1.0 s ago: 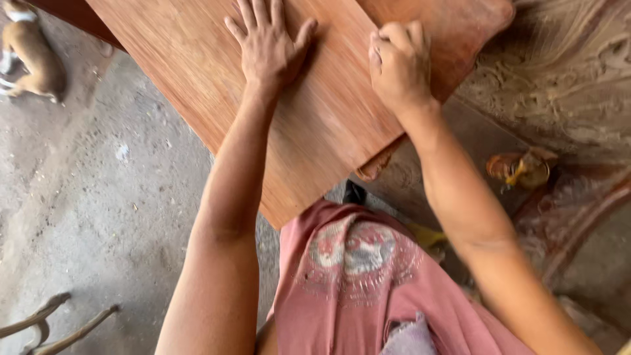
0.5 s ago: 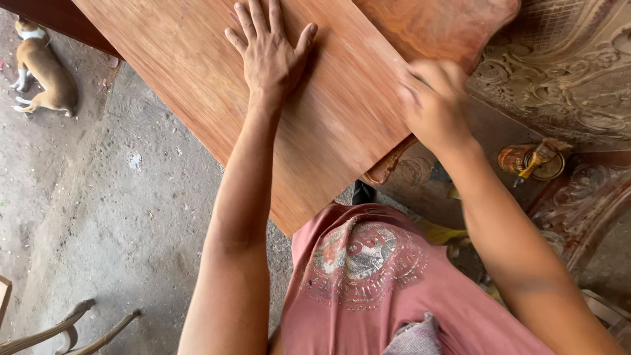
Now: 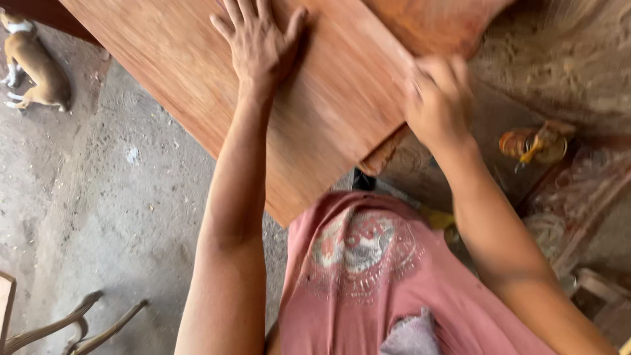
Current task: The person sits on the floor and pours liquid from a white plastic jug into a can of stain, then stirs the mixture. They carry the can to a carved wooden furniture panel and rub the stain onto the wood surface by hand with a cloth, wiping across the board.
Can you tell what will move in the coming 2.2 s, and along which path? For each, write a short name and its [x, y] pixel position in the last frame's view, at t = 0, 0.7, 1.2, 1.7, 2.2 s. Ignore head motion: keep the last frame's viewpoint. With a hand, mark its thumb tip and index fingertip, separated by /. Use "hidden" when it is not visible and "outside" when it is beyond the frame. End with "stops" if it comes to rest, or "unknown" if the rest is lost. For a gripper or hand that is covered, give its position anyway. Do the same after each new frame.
small piece of sandpaper: [412, 79] [465, 117] [381, 35] [373, 115] [323, 130]
right hand: [405, 67]/[404, 63] [452, 105]/[447, 101] [399, 50]/[397, 47] [380, 117]/[375, 103] [323, 149]/[324, 133]

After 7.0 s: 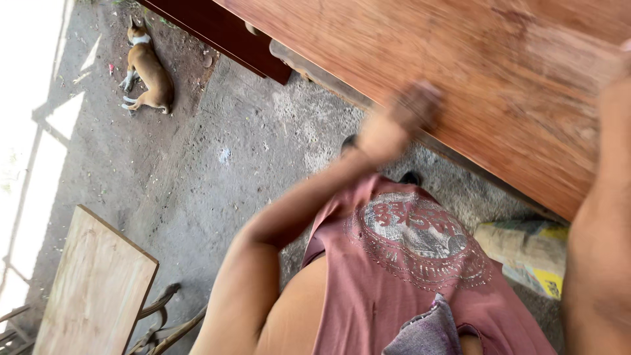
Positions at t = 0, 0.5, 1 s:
left hand: [398, 116]/[420, 94] outside [255, 11]/outside

